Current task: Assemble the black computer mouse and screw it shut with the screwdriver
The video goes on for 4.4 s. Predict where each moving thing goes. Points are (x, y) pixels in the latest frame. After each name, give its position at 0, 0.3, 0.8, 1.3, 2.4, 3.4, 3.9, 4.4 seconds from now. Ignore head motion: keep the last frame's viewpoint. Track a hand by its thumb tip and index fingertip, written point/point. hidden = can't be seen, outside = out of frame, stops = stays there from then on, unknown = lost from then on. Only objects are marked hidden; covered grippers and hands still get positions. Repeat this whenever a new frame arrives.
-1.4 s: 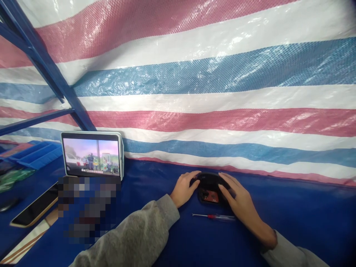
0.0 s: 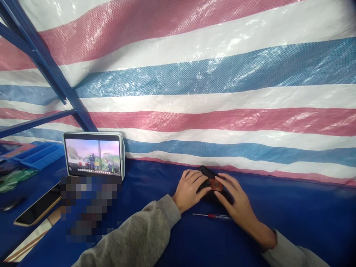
green and brown mouse circuit board: (213, 185) (215, 184) (214, 182) (215, 182) (216, 183) (216, 182) (216, 187) (212, 193)
left hand: (211, 189)/(210, 180) (214, 189)/(212, 179) (211, 187)/(211, 176) (207, 184)/(212, 174) (212, 189)/(210, 176) (211, 190)/(211, 175) (212, 192)/(214, 179) (210, 195)/(209, 188)
right hand: (218, 192)/(216, 178) (219, 190)/(218, 177) (222, 191)/(220, 177) (223, 189)/(221, 178) (224, 189)/(223, 190) (222, 189)/(223, 180) (224, 187)/(225, 198) (232, 187)/(225, 190)

